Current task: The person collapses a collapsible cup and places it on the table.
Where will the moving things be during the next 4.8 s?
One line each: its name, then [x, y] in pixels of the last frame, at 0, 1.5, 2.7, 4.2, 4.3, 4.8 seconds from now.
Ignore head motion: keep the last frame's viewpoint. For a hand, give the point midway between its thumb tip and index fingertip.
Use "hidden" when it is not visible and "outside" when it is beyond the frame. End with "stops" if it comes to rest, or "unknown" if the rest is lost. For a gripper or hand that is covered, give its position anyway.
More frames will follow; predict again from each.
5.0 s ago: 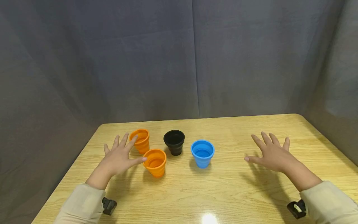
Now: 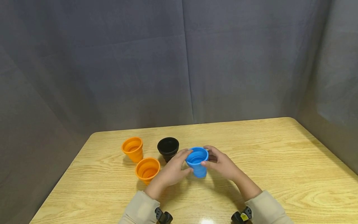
blue collapsible cup: [198, 162] [200, 165] [202, 171] [196, 161] stops
right hand: [202, 152] [205, 151] [208, 158] [203, 158] stops

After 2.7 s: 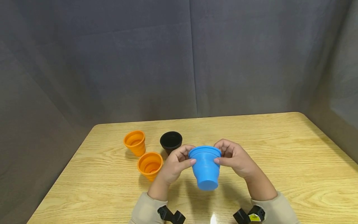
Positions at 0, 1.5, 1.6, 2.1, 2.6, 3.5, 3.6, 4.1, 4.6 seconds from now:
blue collapsible cup: [205, 167] [199, 158] [199, 158] [199, 158] [200, 159] [200, 155] [200, 155] [201, 154] [204, 153]
left hand: [197, 153] [192, 148] [192, 148] [193, 149] [193, 152] [192, 148] [192, 148] [192, 147] [194, 146]
right hand: [212, 155] [207, 155] [206, 155] [205, 154] [207, 154] [208, 151] [208, 150] [210, 149] [213, 148]

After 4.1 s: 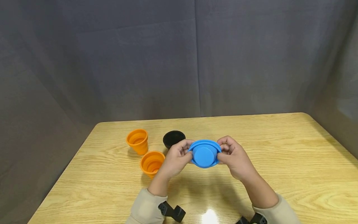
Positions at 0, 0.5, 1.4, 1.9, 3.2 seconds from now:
blue collapsible cup: [205, 154] [208, 153] [207, 158] [208, 161] [204, 155]
left hand: [196, 147] [198, 145] [202, 149] [204, 152] [198, 144]

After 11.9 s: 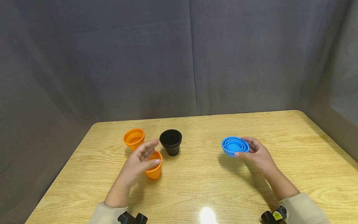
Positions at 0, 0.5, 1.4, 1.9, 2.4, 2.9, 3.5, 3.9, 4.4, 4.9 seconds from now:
blue collapsible cup: [235, 147] [247, 145] [257, 144] [256, 146] [256, 147] stops
orange collapsible cup: [152, 165] [152, 165] [152, 165] [152, 165] [152, 165] [151, 164] [151, 164] [152, 165] [159, 164] [172, 161]
left hand: [160, 149] [150, 150] [145, 154] [147, 156] [149, 157] [151, 157] [153, 157] [153, 157] [160, 155] [172, 151]
right hand: [236, 144] [248, 141] [257, 140] [255, 141] [255, 144] [255, 146] [255, 146] [257, 144] [250, 138] [235, 140]

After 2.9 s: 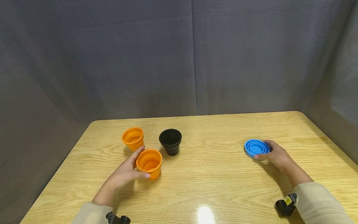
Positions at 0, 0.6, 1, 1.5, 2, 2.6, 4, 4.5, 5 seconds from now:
orange collapsible cup: [150, 164] [150, 164] [151, 165] [158, 164] [171, 162] [186, 162] [208, 173] stops
left hand: [150, 157] [152, 157] [152, 157] [159, 155] [171, 151] [185, 151] [205, 154] [204, 154] [200, 159]
right hand: [255, 146] [255, 147] [257, 144] [250, 139] [235, 141] [223, 147] [216, 158] [219, 154] [218, 153]

